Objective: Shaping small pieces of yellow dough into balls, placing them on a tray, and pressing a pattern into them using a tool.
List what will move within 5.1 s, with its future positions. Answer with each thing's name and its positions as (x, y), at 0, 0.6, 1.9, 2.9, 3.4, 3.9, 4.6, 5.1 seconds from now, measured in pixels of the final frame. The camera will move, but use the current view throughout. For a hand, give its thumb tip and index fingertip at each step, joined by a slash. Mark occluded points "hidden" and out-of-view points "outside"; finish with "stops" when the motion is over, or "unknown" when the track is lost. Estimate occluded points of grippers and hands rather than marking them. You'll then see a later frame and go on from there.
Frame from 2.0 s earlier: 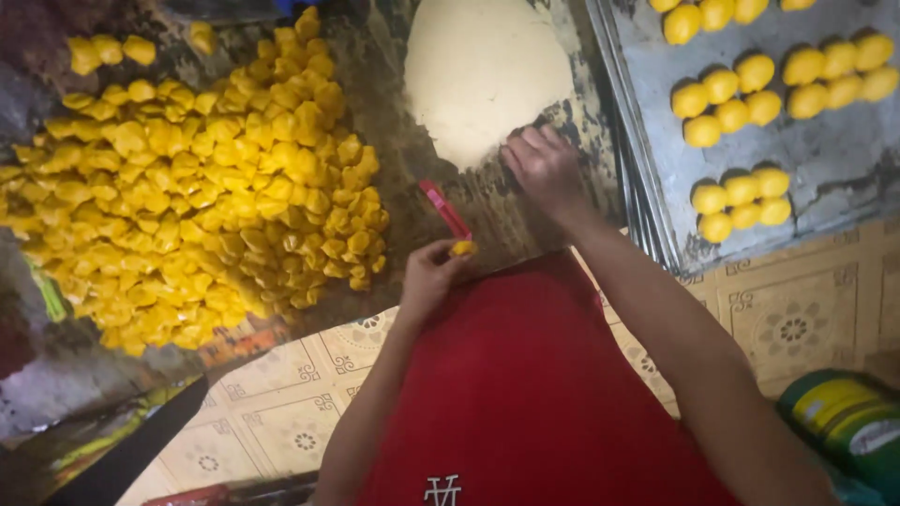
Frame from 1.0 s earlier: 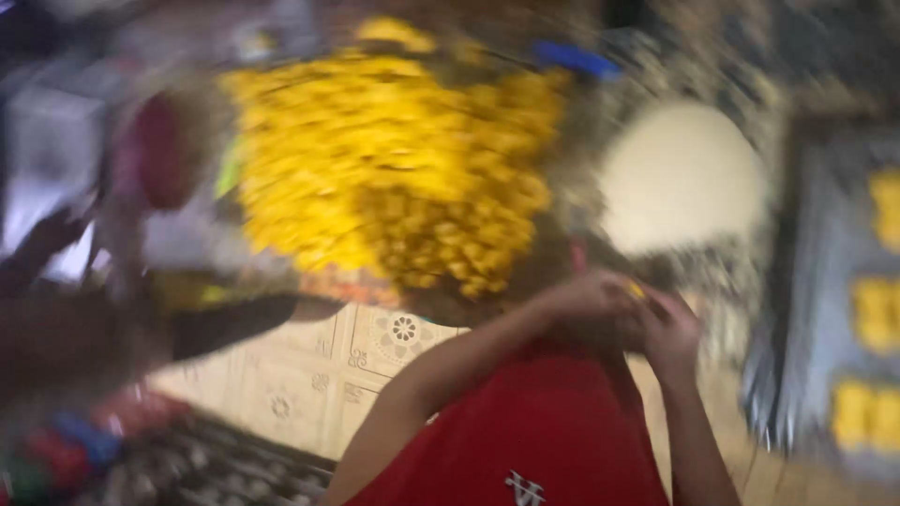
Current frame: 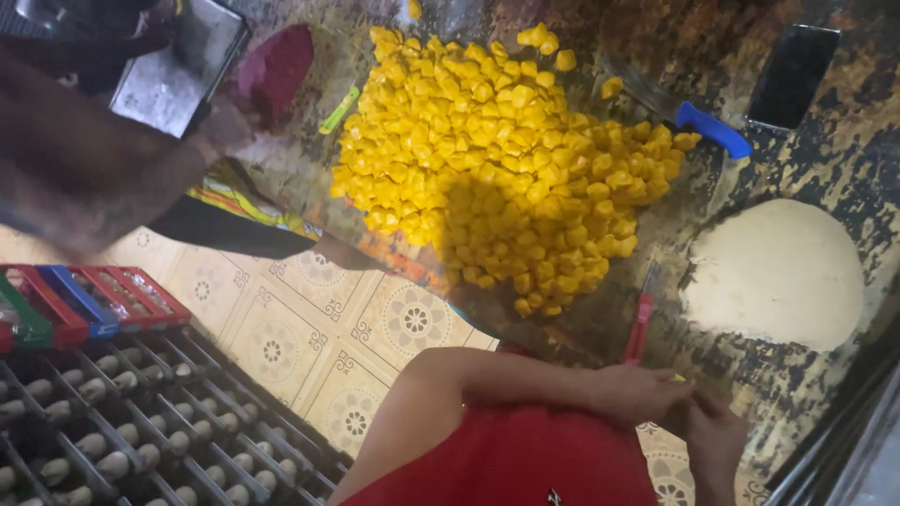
red-handled knife: (640, 323) (640, 323) (638, 300) (754, 225) (849, 165) stops
large mound of white dough: (775, 274) (775, 274) (775, 274) (767, 270) (749, 302) (723, 254) (729, 264) (717, 261)
small yellow dough piece: (678, 378) (800, 466) hidden hidden hidden hidden outside outside
left hand: (669, 414)/(697, 394) (669, 372)/(694, 370) (616, 356)/(628, 341) (749, 241)/(756, 221) (778, 245)/(775, 225) (712, 244)/(708, 205) (728, 254)/(729, 217) outside
right hand: (686, 395)/(691, 388) (804, 473)/(828, 472) (777, 315)/(792, 304) (833, 262)/(850, 249) (775, 294)/(794, 290) (777, 253)/(800, 234) (745, 381)/(759, 360) outside

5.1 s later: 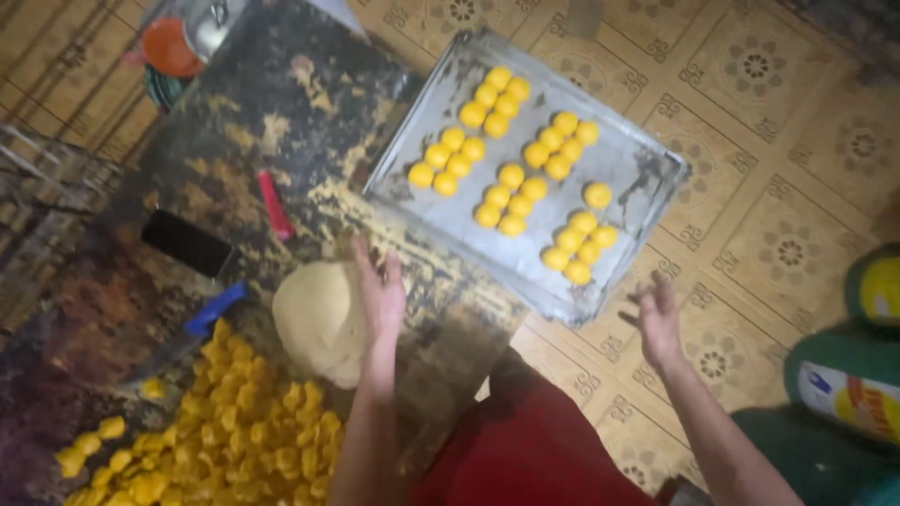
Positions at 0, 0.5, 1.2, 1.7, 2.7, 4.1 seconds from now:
stack of metal baking trays: (526, 174) (488, 181) (527, 168) (421, 327) stops
small yellow dough piece: hidden hidden hidden hidden (373, 491) (371, 446)
left hand: (390, 253)/(348, 238) (353, 206)/(315, 205) (411, 151)/(383, 150) (259, 336)/(250, 327) (389, 484)/(388, 474) (388, 437)/(392, 427)
right hand: (642, 279)/(656, 270) (618, 176)/(623, 182) (626, 243)/(629, 223) (628, 294)/(633, 273) (337, 422)/(345, 421) (387, 439)/(376, 432)

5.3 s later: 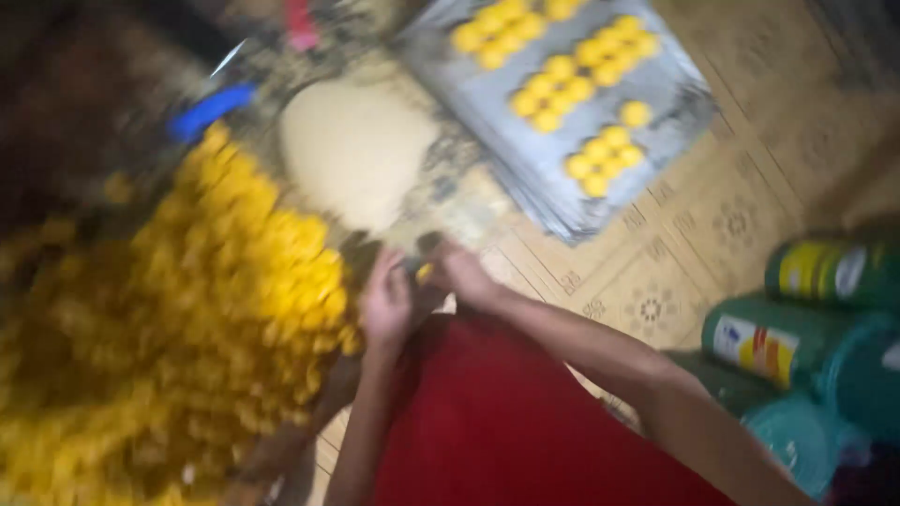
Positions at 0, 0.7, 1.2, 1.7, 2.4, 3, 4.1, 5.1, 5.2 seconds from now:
small yellow dough piece: (423, 271) (576, 123) (649, 128) stops
small yellow dough piece: hidden hidden hidden (384, 312) (392, 261) (413, 264) (428, 269) (653, 99) (653, 99)
left hand: (394, 278)/(393, 259) (398, 298)/(377, 267) (312, 292)/(304, 277) (376, 319)/(362, 306) (386, 266)/(381, 259) (416, 268)/(410, 252) (367, 281)/(357, 268) (448, 293)/(439, 280) (432, 298)/(424, 284)
right hand: (429, 275)/(422, 264) (561, 150)/(577, 123) (535, 211)/(527, 201) (364, 240)/(366, 235) (411, 275)/(395, 263) (416, 272)/(404, 263) (437, 266)/(437, 255) (459, 217)/(450, 204) (409, 226)/(406, 216)

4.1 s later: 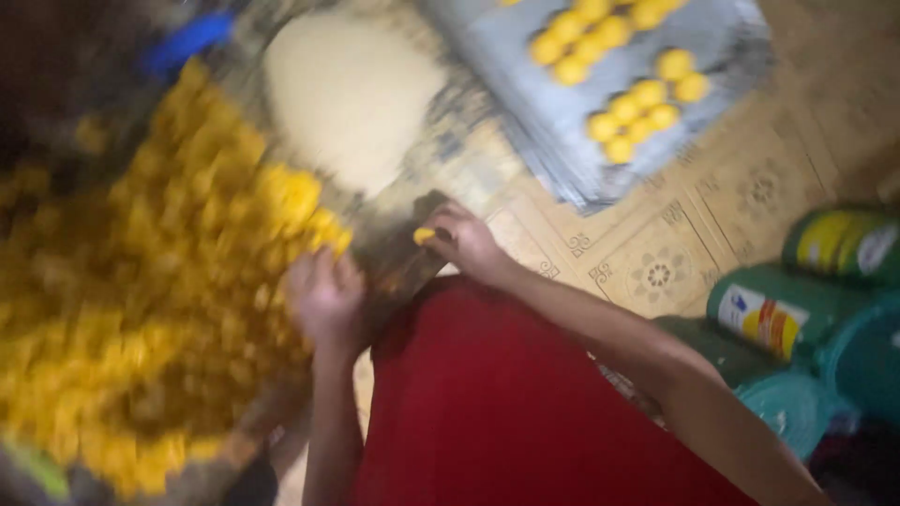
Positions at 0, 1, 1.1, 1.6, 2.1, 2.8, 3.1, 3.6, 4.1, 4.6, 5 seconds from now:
small yellow dough piece: (423, 235) (701, 50) stops
small yellow dough piece: hidden (429, 258) (413, 263) (391, 233) (409, 222) (423, 227) (425, 233) (429, 244) (722, 83) (720, 71) (720, 71)
small yellow dough piece: hidden hidden hidden hidden hidden hidden hidden hidden (454, 214) (453, 243) (403, 270)
left hand: (350, 253)/(339, 239) (439, 267)/(430, 253) (421, 271)/(414, 256) (392, 236)/(389, 229) (419, 235)/(411, 218) (426, 235)/(425, 223) (438, 234)/(433, 217) (349, 247)/(340, 238) (457, 218)/(438, 190) (462, 251)/(460, 243) (415, 276)/(406, 258)
right hand: (429, 237)/(429, 225) (451, 189)/(442, 173) (397, 194)/(394, 182) (392, 213)/(396, 210) (415, 231)/(406, 220) (432, 228)/(436, 231) (439, 228)/(434, 224) (428, 247)/(427, 236) (752, 78)/(744, 75) (725, 82)/(724, 75) (395, 175)/(394, 165)

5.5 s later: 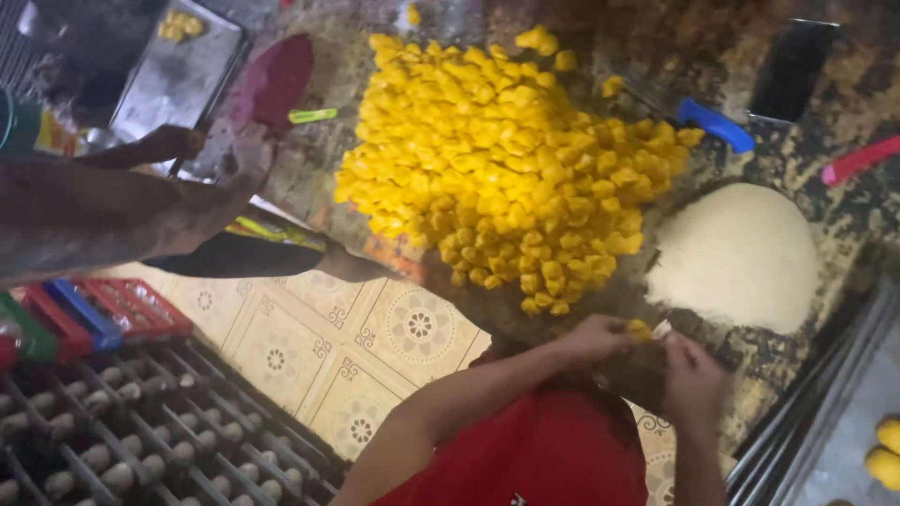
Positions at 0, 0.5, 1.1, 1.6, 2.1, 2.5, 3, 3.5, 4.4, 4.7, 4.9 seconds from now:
small yellow dough piece: (638, 330) (630, 340) hidden hidden (662, 375) outside outside outside stops
small yellow dough piece: hidden hidden hidden hidden hidden hidden hidden hidden (620, 319) (635, 317) (637, 332)
small bit of white dough: hidden hidden hidden hidden hidden hidden hidden hidden (657, 316) (629, 319) (634, 334)
left hand: (636, 337)/(637, 340) (626, 349)/(619, 350) (634, 344)/(626, 348) (638, 379)/(649, 364) (639, 342)/(655, 337) (668, 385)/(687, 383) (690, 383)/(710, 377) (606, 200)/(613, 197) (626, 328)/(626, 319) (637, 320)/(636, 314) (638, 347)/(647, 337)
right hand: (667, 341)/(666, 339) (634, 350)/(641, 339) (640, 356)/(648, 332) (643, 364)/(645, 363) (659, 385)/(674, 384) outside outside (771, 452)/(776, 447) (657, 323)/(657, 320) (637, 350)/(646, 328) (640, 340)/(647, 328)

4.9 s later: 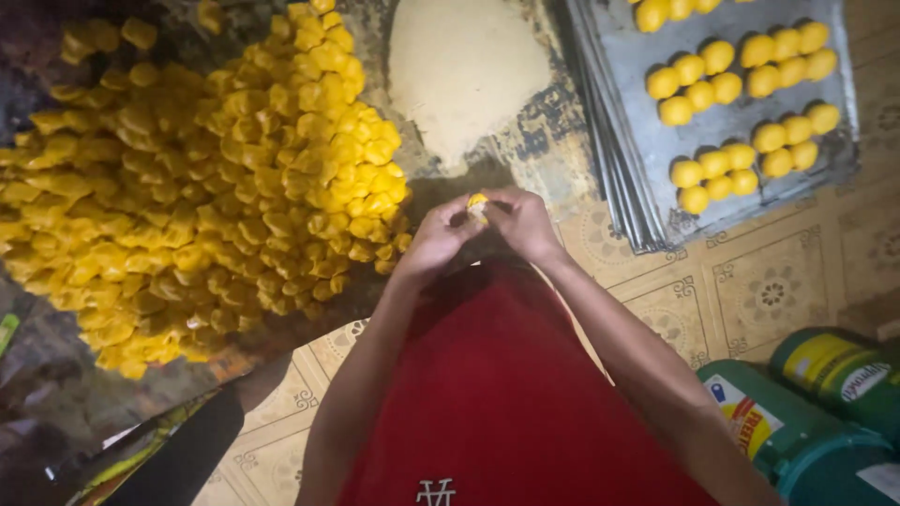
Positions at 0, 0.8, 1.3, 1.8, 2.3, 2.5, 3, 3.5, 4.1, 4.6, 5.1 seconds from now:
red-handled knife: outside outside outside outside outside outside outside outside (750, 104) (798, 195) (739, 217)
stack of metal baking trays: (721, 91) (721, 91) (721, 91) (721, 91) (721, 91) (721, 91) (721, 91) (721, 91) (721, 91) (730, 57) (724, 65)
small yellow dough piece: (477, 205) (493, 217) (495, 215) hidden hidden hidden hidden hidden hidden (846, 139) (846, 139)
left hand: (488, 215)/(487, 199) (497, 217)/(500, 206) (497, 226)/(502, 199) (530, 207)/(545, 184) (544, 215)/(550, 167) (538, 210)/(540, 166) (512, 208)/(503, 212) (543, 239)/(535, 200) (559, 193)/(542, 163) outside outside
right hand: (483, 210)/(478, 196) (506, 212)/(503, 209) (503, 216)/(502, 209) (769, 168)/(770, 164) (894, 148)/(896, 133) outside/(875, 126) outside unknown

